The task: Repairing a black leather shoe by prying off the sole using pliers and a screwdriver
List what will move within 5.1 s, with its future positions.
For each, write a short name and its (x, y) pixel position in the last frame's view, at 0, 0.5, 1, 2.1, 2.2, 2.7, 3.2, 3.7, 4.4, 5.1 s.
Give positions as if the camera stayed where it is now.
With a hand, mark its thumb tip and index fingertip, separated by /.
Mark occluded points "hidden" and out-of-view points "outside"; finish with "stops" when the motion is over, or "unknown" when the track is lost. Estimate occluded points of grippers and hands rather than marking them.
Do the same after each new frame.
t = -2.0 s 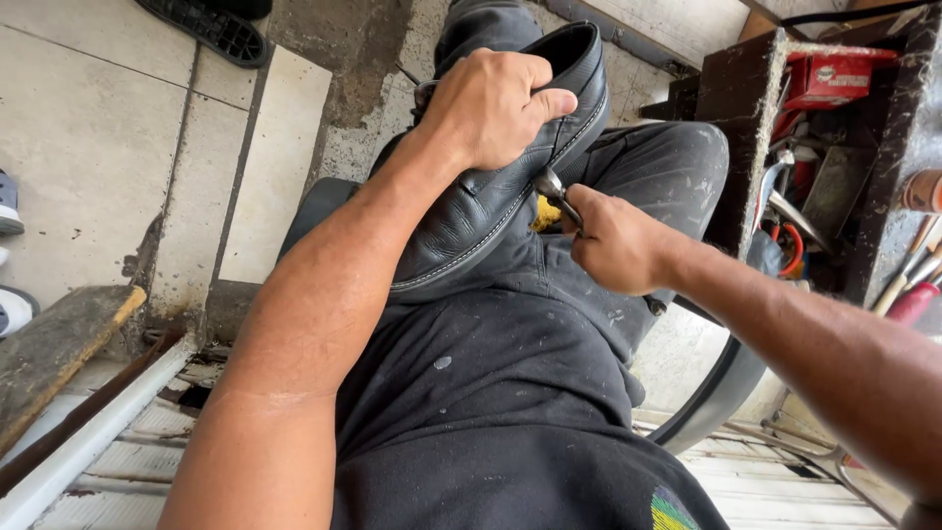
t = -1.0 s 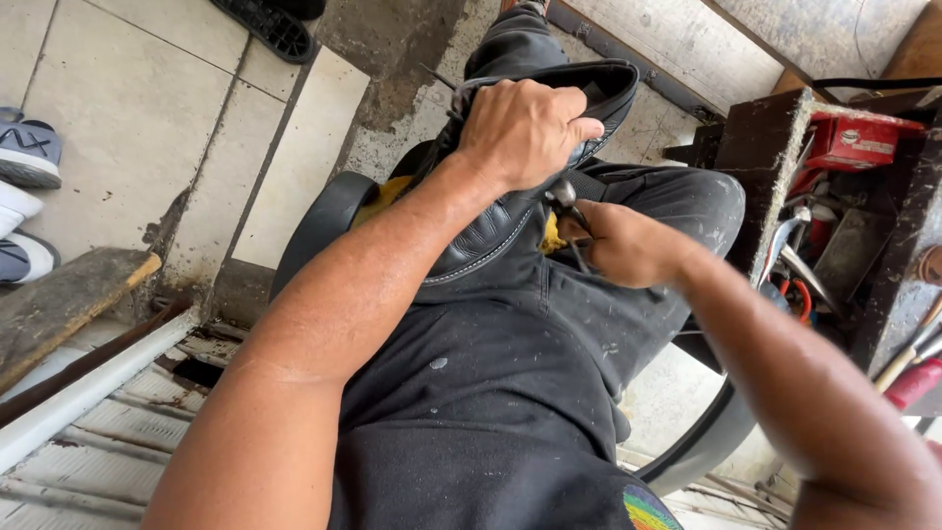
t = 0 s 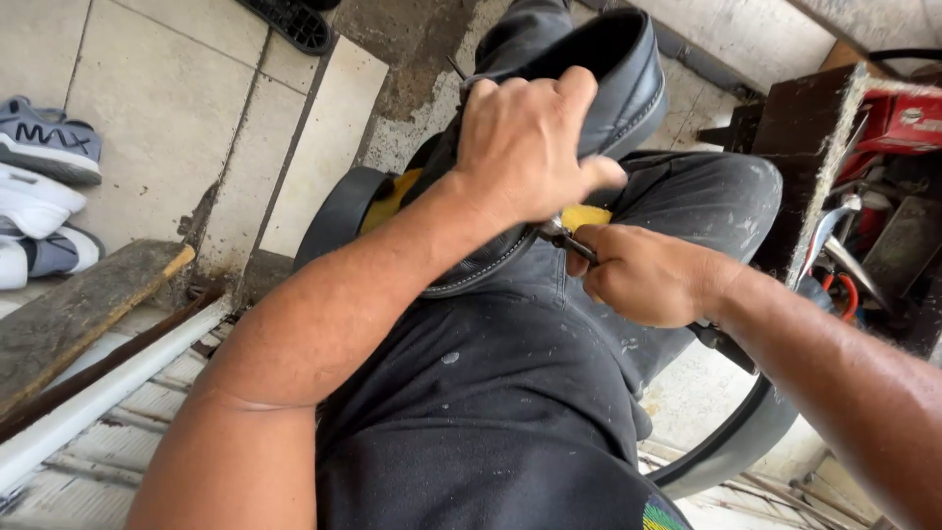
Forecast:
black leather shoe: (581, 150) (530, 168) (524, 171) (529, 122) (544, 132) (558, 180) (541, 144) (489, 93) (705, 231) (751, 271)
metal pincer pliers: (571, 243) (553, 220) (587, 241) (597, 216) (607, 216) (614, 234) (576, 243) (861, 284) (824, 316) (824, 316)
left hand: (629, 176)/(574, 108) (599, 118)/(531, 82) (615, 150)/(597, 134) (543, 38)/(532, 28) (567, 48)/(533, 43) (622, 107)/(609, 89) (586, 76)/(578, 59) (487, 31)/outside (650, 124)/(643, 116) (784, 295)/(787, 251)
right hand: (600, 284)/(581, 283) (561, 255)/(551, 245) (631, 263)/(598, 278) (626, 272)/(592, 267) (647, 274)/(588, 254) (681, 272)/(629, 275) (599, 270)/(568, 260) (801, 330)/(800, 314) (806, 337)/(820, 286) (810, 283)/(788, 247)

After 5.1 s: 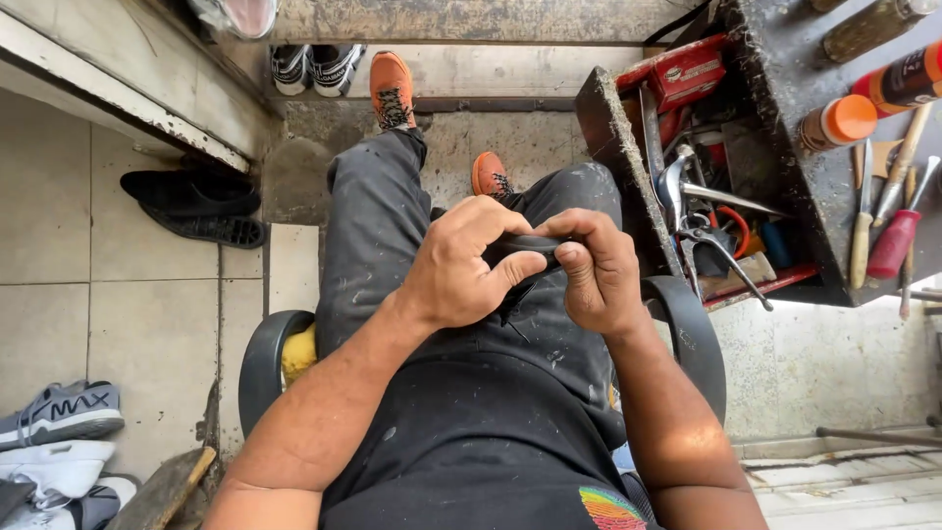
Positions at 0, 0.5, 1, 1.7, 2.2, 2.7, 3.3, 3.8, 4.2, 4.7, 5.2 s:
black leather shoe: (523, 258) (522, 288) (522, 286) (513, 237) (464, 202) (404, 275) (405, 286) (471, 239) (471, 224) (527, 213) (530, 248)
metal pincer pliers: (706, 250) (706, 250) (706, 250) (701, 244) (940, 227) (567, 247) (549, 302) (548, 263) (499, 231) (583, 231) (681, 277)
left hand: (545, 264)/(534, 232) (518, 258)/(506, 286) (514, 239)/(492, 275) (544, 258)/(501, 208) (504, 159)/(457, 91) (487, 293)/(481, 216) (485, 320)/(498, 252) (490, 294)/(505, 184) (500, 252)/(500, 157) (559, 260)/(553, 160) (626, 297)/(642, 215)
right hand: (568, 245)/(552, 225) (541, 252)/(529, 241) (552, 250)/(535, 233) (690, 250)/(719, 243) (917, 226)/(901, 206) (595, 274)/(577, 259) (609, 318)/(574, 311) (573, 307)/(565, 313) (505, 253)/(491, 261) (594, 277)/(570, 269) (745, 309)/(696, 295)

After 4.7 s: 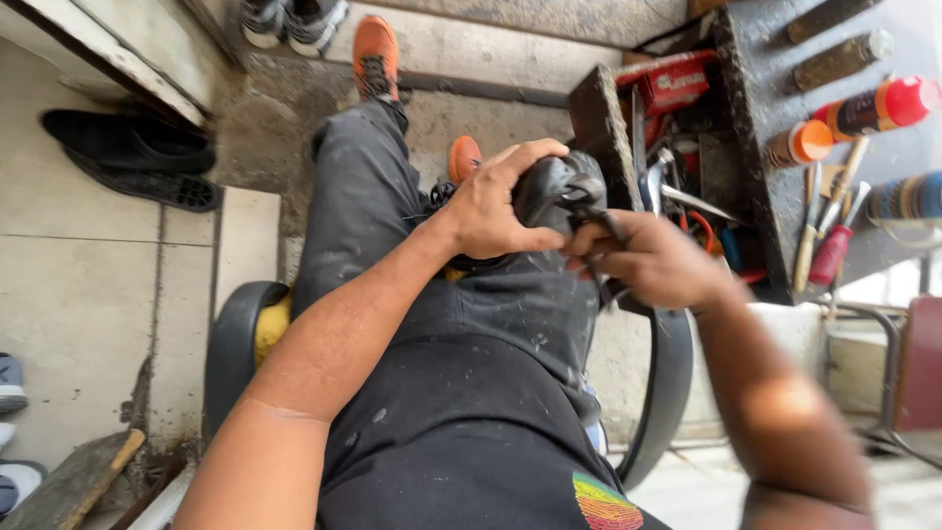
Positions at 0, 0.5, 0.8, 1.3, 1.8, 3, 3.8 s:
black leather shoe: (537, 199) (526, 235) (510, 228) (505, 205) (513, 259) (455, 181) (453, 177)
metal pincer pliers: (593, 221) (670, 272) (655, 279) (537, 238) (597, 330) (471, 258) (425, 224)
left hand: (564, 248)/(568, 149) (614, 289)/(637, 212) (605, 285)/(625, 202) (520, 252)/(548, 162) (532, 317)/(585, 267) (445, 227)/(447, 191) (408, 173)/(400, 159)
right hand: (594, 267)/(574, 257) (727, 304)/(679, 290) (681, 331)/(663, 313) (529, 252)/(525, 248) (637, 367)/(584, 348) (476, 296)/(471, 288) (436, 265)/(435, 248)

